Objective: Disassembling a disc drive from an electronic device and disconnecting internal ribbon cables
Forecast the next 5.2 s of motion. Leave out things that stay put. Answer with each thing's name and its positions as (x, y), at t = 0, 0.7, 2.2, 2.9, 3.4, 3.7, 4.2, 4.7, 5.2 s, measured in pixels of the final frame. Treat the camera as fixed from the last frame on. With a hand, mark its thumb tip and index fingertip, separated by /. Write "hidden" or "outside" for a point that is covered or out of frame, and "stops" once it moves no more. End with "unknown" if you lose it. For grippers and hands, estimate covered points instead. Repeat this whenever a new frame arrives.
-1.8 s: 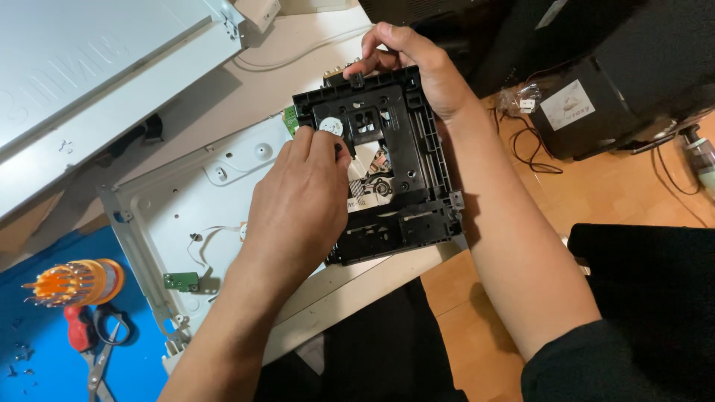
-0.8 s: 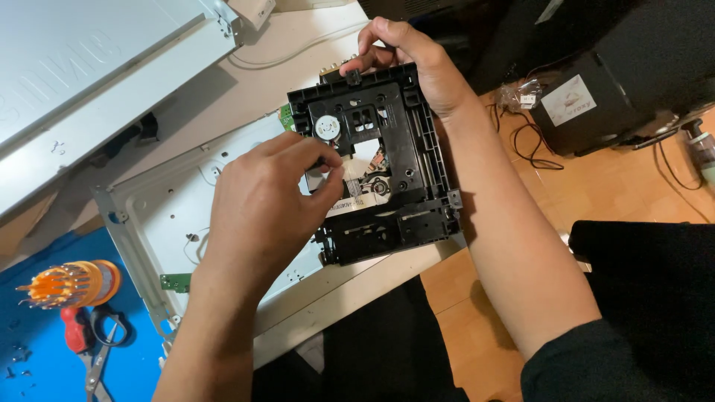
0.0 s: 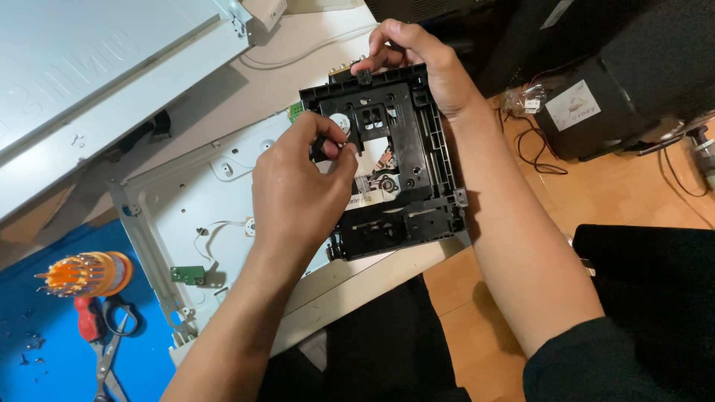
black disc drive with gray tray: (382, 163) (386, 163) (383, 161) (384, 161) (395, 156) (397, 147) (390, 148) (389, 150) (386, 156)
small black screwdriver: hidden (289, 137) hidden hidden hidden hidden hidden (352, 177) (282, 140)
left hand: (344, 153)/(339, 147) (317, 133)/(315, 131) (409, 172)/(408, 162) (381, 166)/(399, 162) (394, 179)/(405, 175) (395, 180)/(404, 192) (397, 180)/(422, 187) (366, 172)/(367, 163) (317, 140)/(300, 122)
right hand: (391, 27)/(374, 52) (403, 24)/(382, 48) (409, 17)/(382, 48) (432, 12)/(391, 53) (472, 4)/(404, 56) (476, 8)/(402, 55) (478, 21)/(400, 61) (477, 20)/(399, 58) (459, 24)/(403, 55)

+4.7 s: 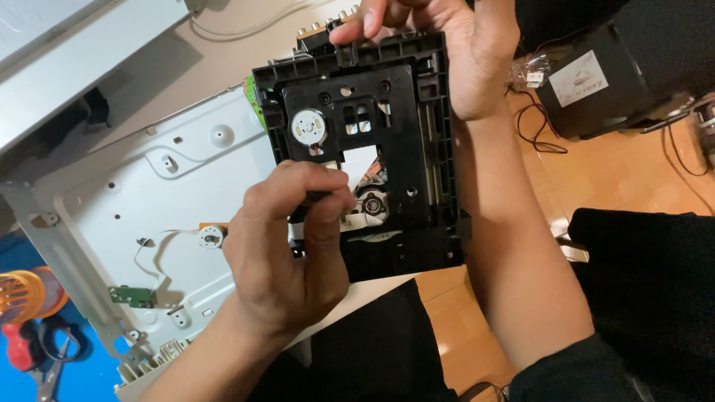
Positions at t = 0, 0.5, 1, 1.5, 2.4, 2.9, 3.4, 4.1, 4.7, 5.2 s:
black disc drive with gray tray: (361, 161) (361, 164) (360, 165) (361, 167) (354, 164) (346, 173) (350, 180) (343, 176) (316, 183) (309, 185)
small black screwdriver: (307, 204) (212, 153) (259, 156) hidden hidden hidden hidden hidden hidden hidden
left hand: (327, 196)/(328, 183) (264, 150)/(236, 126) (299, 147)/(248, 83) (293, 150)/(272, 91) (269, 140)/(282, 116) (258, 134)/(276, 120) (262, 141)/(276, 132) (268, 138)/(237, 170) (238, 137)/(265, 158) (236, 139)/(252, 174)
right hand: outside/(374, 33) outside/(380, 28) outside/(379, 32) outside/(378, 33) outside/(357, 16) (339, 59)/(350, 58) (435, 215)/(410, 196) (442, 193)/(411, 182) (317, 253)/(304, 227) (321, 250)/(325, 246)

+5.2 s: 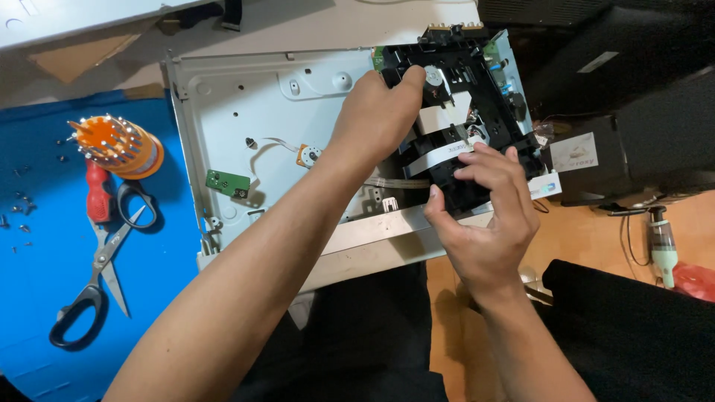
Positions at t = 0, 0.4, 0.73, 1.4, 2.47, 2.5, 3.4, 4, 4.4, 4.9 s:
black disc drive with gray tray: (460, 125) (460, 125) (459, 122) (464, 125) (462, 125) (463, 124) (470, 98) (375, 89) (364, 131) (357, 136)
left hand: (414, 70)/(402, 106) (414, 70)/(406, 105) (409, 70)/(400, 96) (405, 81)/(363, 61) (426, 62)/(390, 55) (427, 62)/(394, 59) (385, 31)/(373, 43) (289, 19)/(366, 45) (292, 32)/(347, 89) (313, 45)/(346, 100)
right hand: (440, 185)/(456, 178) (436, 188)/(453, 181) (426, 211)/(455, 179) (442, 210)/(469, 203) (459, 221)/(462, 219) (457, 224)/(460, 220) (487, 192)/(516, 167) (444, 205)/(467, 171) (416, 213)/(459, 208) (392, 217)/(369, 203)

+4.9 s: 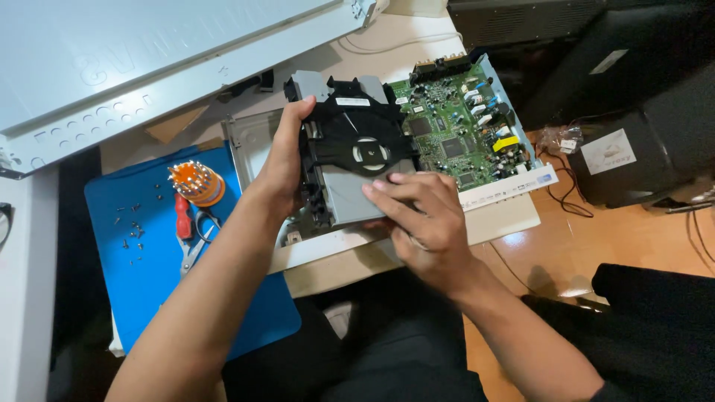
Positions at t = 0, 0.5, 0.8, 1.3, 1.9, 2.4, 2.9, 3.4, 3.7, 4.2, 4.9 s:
black disc drive with gray tray: (354, 148) (361, 152) (359, 155) (363, 154) (365, 153) (355, 160) (348, 159) (346, 165) (345, 162) (356, 158) (353, 163)
left hand: (315, 92)/(347, 126) (329, 104)/(349, 129) (324, 110)/(347, 120) (351, 132)/(352, 138) (349, 112)/(348, 132) (335, 129)/(347, 136) (285, 97)/(343, 111) (288, 94)/(329, 117) (283, 87)/(338, 111) (272, 93)/(316, 89) (278, 97)/(329, 107)
right hand: (388, 205)/(367, 194) (395, 230)/(402, 219) (396, 246)/(390, 243) (397, 211)/(397, 225) (403, 206)/(408, 214) (416, 223)/(427, 252) (361, 200)/(369, 142) (352, 206)/(354, 162) (367, 195)/(357, 159) (379, 64)/(348, 59) (378, 86)/(356, 72)

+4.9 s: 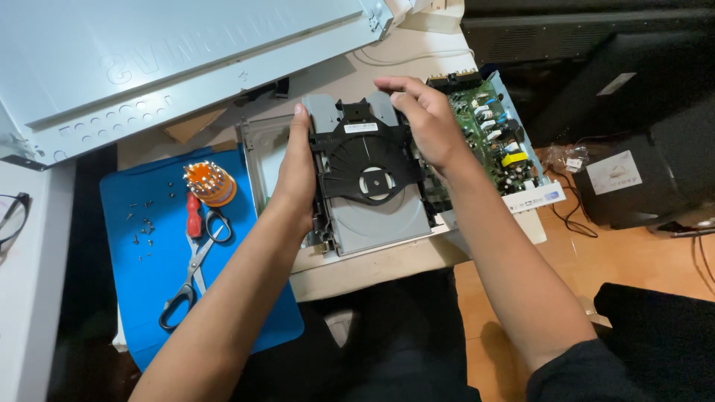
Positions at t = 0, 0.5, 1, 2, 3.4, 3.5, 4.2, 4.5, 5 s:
black disc drive with gray tray: (366, 171) (361, 170) (363, 163) (448, 134) (459, 117) (459, 117) (456, 121) stops
small black screwdriver: hidden hidden hidden hidden (396, 167) (395, 166) (390, 168) (391, 162) (435, 136)
left hand: (300, 104)/(346, 115) (317, 118)/(328, 130) (298, 104)/(353, 113) (441, 197)/(447, 155) (394, 173)/(403, 157) (391, 172)/(401, 156) (393, 169)/(393, 161) (392, 164)/(388, 158) (440, 138)/(440, 129)
right hand: (395, 98)/(373, 83) (393, 110)/(385, 87) (376, 204)/(370, 122) (555, 102)/(464, 84) (537, 124)/(527, 106) (535, 124)/(523, 104) (530, 137)/(532, 142) (525, 144)/(529, 155) (530, 148)/(527, 151)

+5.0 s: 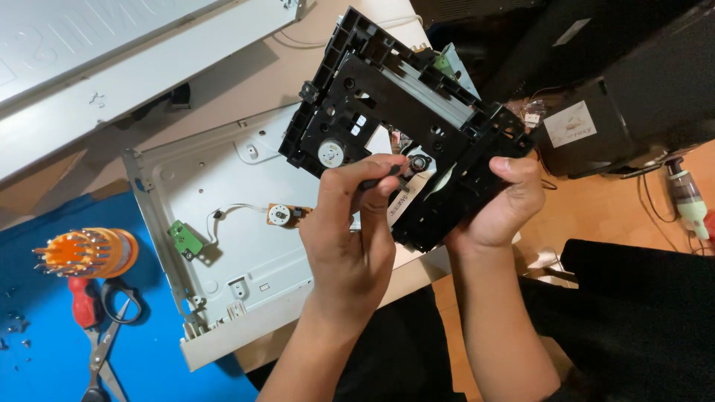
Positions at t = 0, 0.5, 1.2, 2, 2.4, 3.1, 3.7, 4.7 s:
small black screwdriver: (377, 181) (371, 185) (329, 183) (353, 212) (353, 211) hidden hidden hidden
left hand: (383, 184)/(382, 170) (373, 189)/(370, 176) (339, 183)/(351, 183) (394, 197)/(400, 211) (393, 199)/(396, 214) (370, 200)/(388, 203) (300, 213)/(328, 201) (353, 174)/(347, 192)
right hand: (499, 160)/(496, 164) (501, 160)/(499, 151) (497, 159)/(492, 150) (500, 165)/(486, 168) (494, 162)/(477, 145) (496, 156)/(478, 159) (494, 153)/(485, 157) (491, 158)/(473, 146)

